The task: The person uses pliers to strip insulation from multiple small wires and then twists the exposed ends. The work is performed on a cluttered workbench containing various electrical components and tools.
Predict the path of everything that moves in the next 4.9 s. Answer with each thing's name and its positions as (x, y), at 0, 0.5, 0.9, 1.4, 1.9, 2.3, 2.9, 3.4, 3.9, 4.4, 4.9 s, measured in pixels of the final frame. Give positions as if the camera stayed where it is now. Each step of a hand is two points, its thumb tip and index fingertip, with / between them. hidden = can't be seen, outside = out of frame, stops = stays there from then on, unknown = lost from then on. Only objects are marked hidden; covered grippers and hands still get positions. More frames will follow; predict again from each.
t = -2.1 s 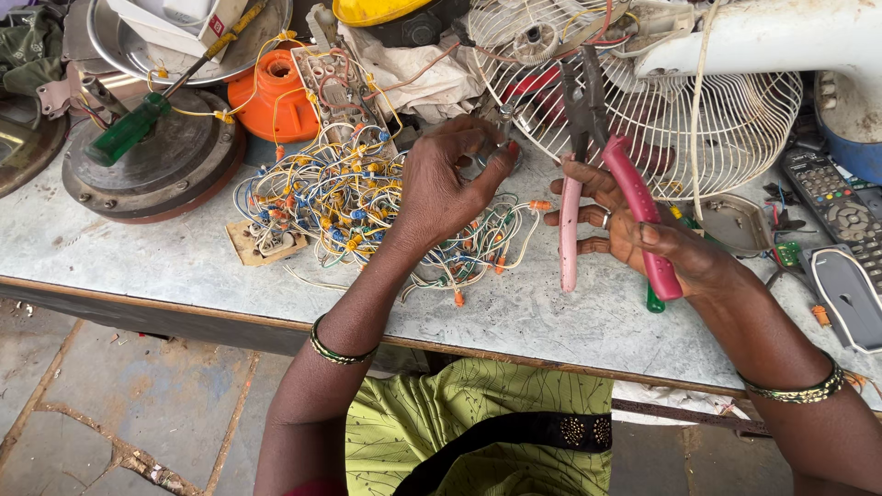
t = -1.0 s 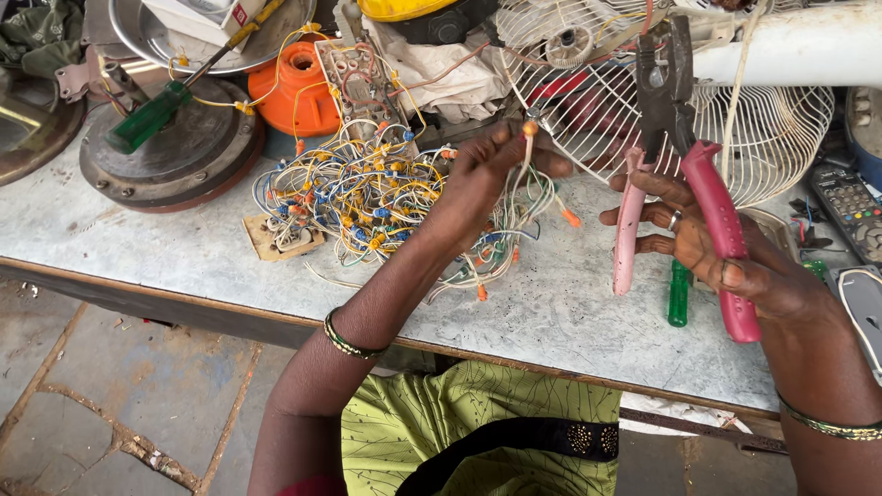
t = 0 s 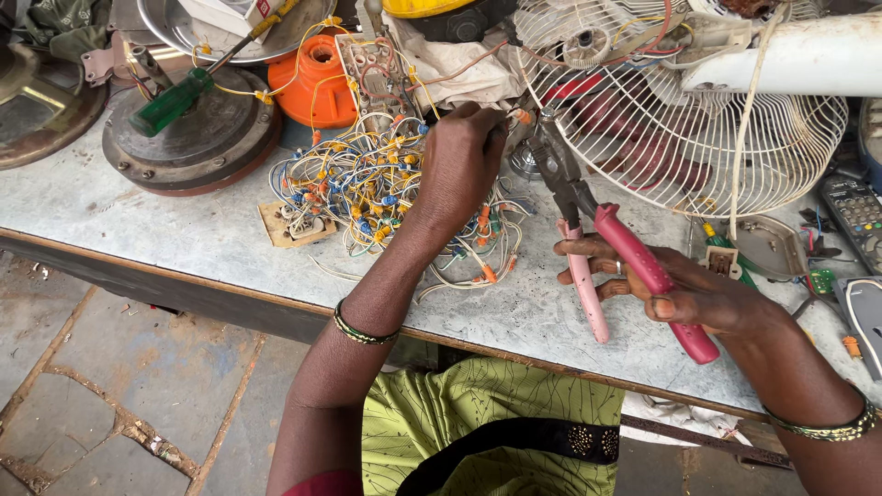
pink-handled pliers: (595, 220) (589, 215) (595, 212) (622, 202) (622, 199) (631, 189) (643, 180) (647, 179) (645, 179) (628, 200) (581, 228)
left hand: (499, 129)/(501, 119) (514, 147)/(517, 133) (531, 155)/(524, 134) (508, 127)/(510, 87) (541, 185)/(508, 145) (549, 210)/(525, 163) (568, 269)/(565, 184) (547, 224)/(574, 166) (550, 196)/(555, 139) (527, 145)/(523, 158) (505, 132)/(487, 62)
right hand: (667, 315)/(581, 237) (663, 297)/(574, 226) (671, 290)/(580, 225) (702, 291)/(614, 203) (698, 288)/(602, 212) (699, 281)/(608, 207) (709, 276)/(626, 193) (713, 273)/(629, 198) (714, 279)/(632, 192) (703, 294)/(613, 215) (648, 304)/(569, 245)

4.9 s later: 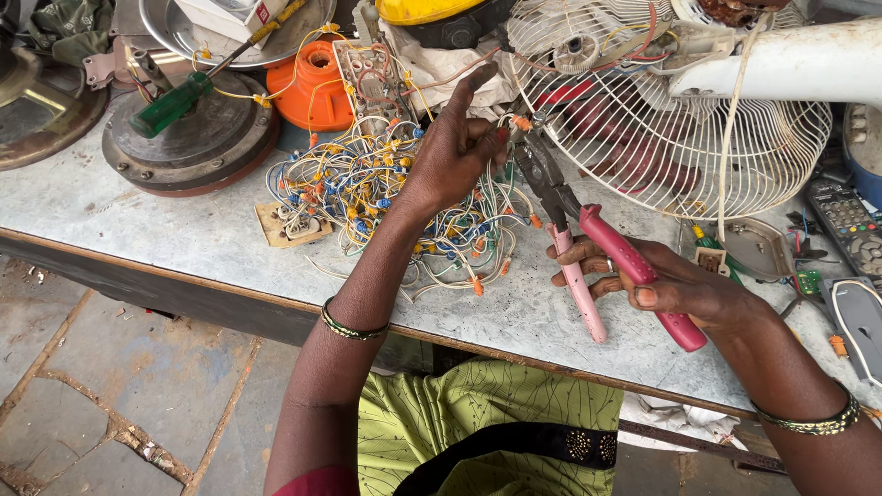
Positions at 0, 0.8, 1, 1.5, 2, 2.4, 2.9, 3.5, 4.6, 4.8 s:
pink-handled pliers: (579, 227) (580, 220) (572, 213) (568, 208) (569, 207) (570, 208) (585, 212) (598, 213) (566, 226) (578, 230)
left hand: (506, 133)/(489, 65) (527, 173)/(529, 101) (524, 167)/(517, 88) (515, 170)/(528, 92) (507, 158)/(520, 84) (511, 152)/(507, 97) (529, 158)/(520, 152) (539, 162)/(515, 179) (538, 171)/(530, 186) (544, 175)/(532, 197)
right hand: (644, 301)/(567, 245) (624, 266)/(580, 224) (608, 244)/(575, 210) (617, 220)/(572, 211) (611, 232)/(560, 226) (616, 225)/(555, 216) (607, 222)/(564, 219) (632, 234)/(566, 244) (659, 204)/(570, 240) (634, 207)/(578, 248)

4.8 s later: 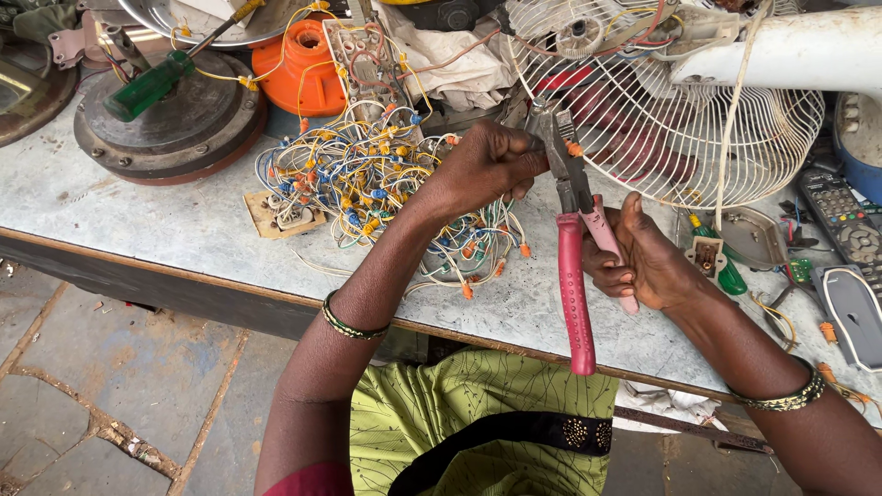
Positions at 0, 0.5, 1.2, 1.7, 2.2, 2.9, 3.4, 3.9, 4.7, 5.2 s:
pink-handled pliers: (582, 220) (589, 238) (657, 202) (658, 203) (668, 201) (566, 252) (561, 235) (609, 196) (647, 166) (627, 183)
tangled string-light wires with coloured bulbs: (368, 178) (371, 170) (379, 178) (384, 183) (383, 185) (377, 182) (383, 185) (388, 187) (379, 183) (374, 183)
left hand: (550, 163)/(537, 187) (486, 93)/(482, 107) (494, 125)/(498, 113) (512, 220)/(518, 208) (523, 183)/(529, 192) (518, 208)/(535, 178) (533, 192)/(538, 184) (617, 147)/(602, 149) (543, 138)/(542, 138) (535, 135)/(529, 130)
right hand: (641, 198)/(581, 240) (634, 209)/(596, 256) (703, 183)/(655, 221) (703, 189)/(659, 227) (714, 184)/(653, 230) (595, 228)/(579, 275) (604, 269)/(587, 205) (601, 237)/(575, 218) (670, 193)/(633, 210) (664, 199)/(630, 228)

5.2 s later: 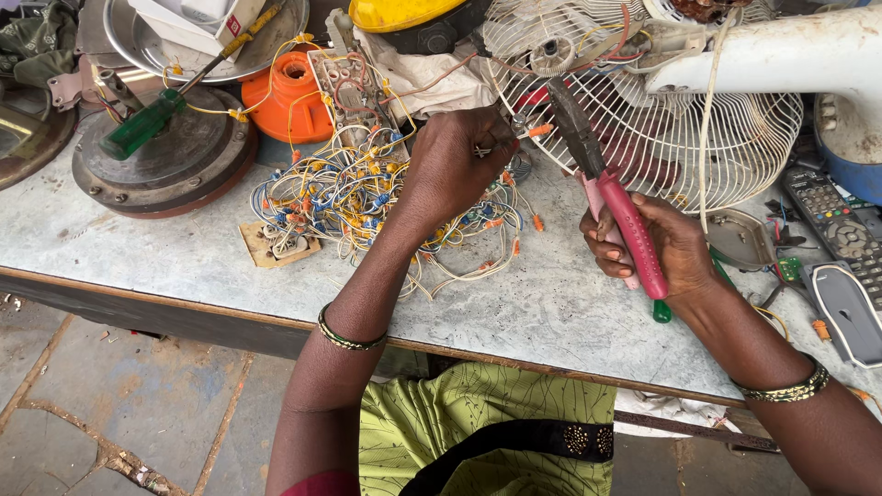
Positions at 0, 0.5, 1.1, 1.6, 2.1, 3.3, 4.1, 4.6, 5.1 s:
pink-handled pliers: (605, 187) (602, 185) (595, 183) (595, 182) (589, 191) (588, 192) (581, 198) (578, 189) (596, 200)
left hand: (513, 146)/(506, 141) (511, 152)/(502, 149) (518, 156)/(497, 159) (525, 151)/(509, 156) (537, 150)/(527, 140) (532, 151)/(524, 147) (554, 142)/(547, 153) (572, 144)/(554, 120) (540, 177)/(507, 184)
right hand: (641, 200)/(611, 230) (633, 204)/(597, 230) (648, 227)/(593, 232) (639, 226)/(599, 233) (621, 230)/(591, 240) (640, 209)/(573, 211) (618, 224)/(572, 219) (565, 253)/(578, 214) (608, 261)/(579, 248)

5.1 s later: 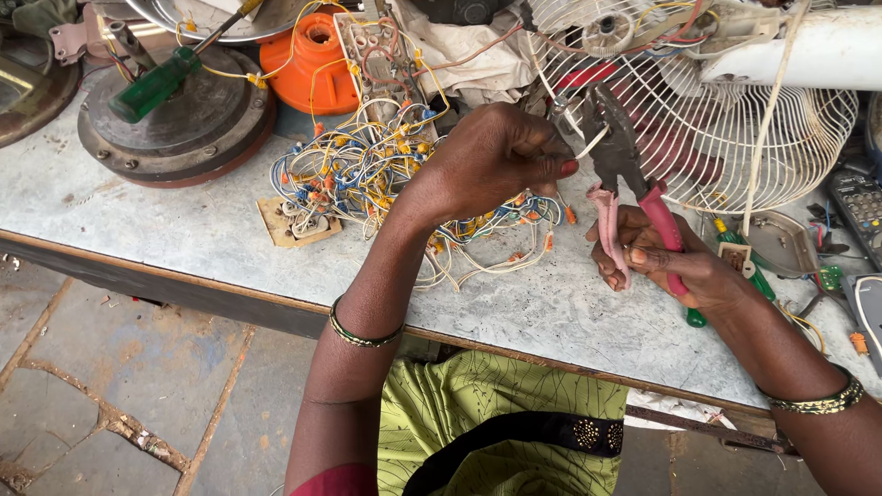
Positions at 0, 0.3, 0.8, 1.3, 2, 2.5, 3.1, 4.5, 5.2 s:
pink-handled pliers: (630, 193) (625, 192) (626, 197) (626, 177) (672, 257) (713, 256) (713, 274) (736, 277) (705, 272)
left hand: (578, 165)/(539, 172) (567, 157)/(550, 157) (565, 154)/(544, 158) (527, 134)/(505, 150) (488, 120)/(475, 124) (522, 108)/(526, 53) (580, 205)/(566, 194) (579, 191)/(569, 189) (597, 169)/(587, 171)
right hand: (639, 259)/(606, 242) (638, 255)/(585, 234) (624, 261)/(598, 250) (634, 234)/(599, 241) (713, 279)/(632, 287) (732, 289)/(663, 300) (707, 315)/(671, 291) (771, 291)/(703, 323) (778, 330)/(670, 329)

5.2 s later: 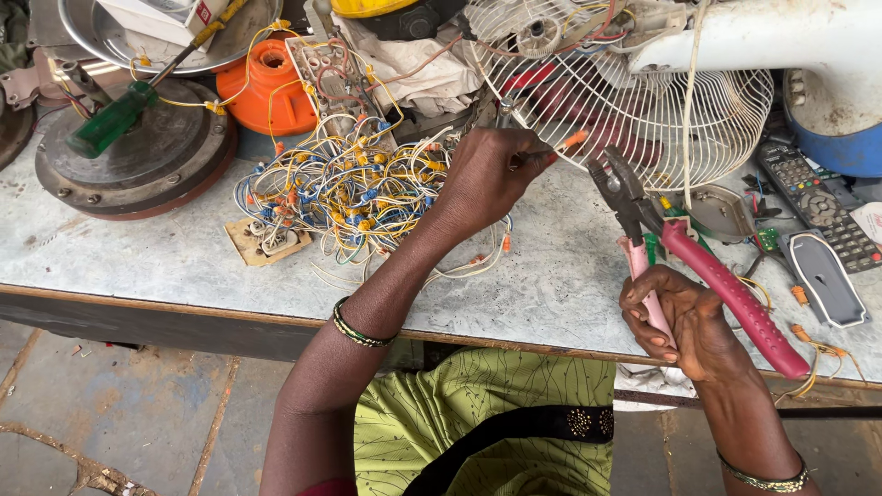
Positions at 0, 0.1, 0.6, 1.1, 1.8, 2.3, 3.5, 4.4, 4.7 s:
pink-handled pliers: (659, 245) (651, 246) (617, 228) (622, 227) (616, 239) (618, 238) (592, 256) (625, 243) (626, 244)
left hand: (549, 160)/(540, 163) (554, 166)/(546, 169) (548, 182)/(563, 170) (542, 198)/(539, 170) (546, 209)/(544, 204) (565, 226)/(553, 201) (582, 188)/(568, 189) (568, 188)/(539, 209) (559, 191)/(548, 202)
right hand: (728, 290)/(636, 302) (719, 295)/(631, 303) (647, 244)/(609, 284) (682, 262)/(611, 284) (690, 247)/(612, 292) (691, 251)/(618, 289) (617, 334)/(598, 281) (671, 299)/(626, 282) (633, 287)/(623, 284)

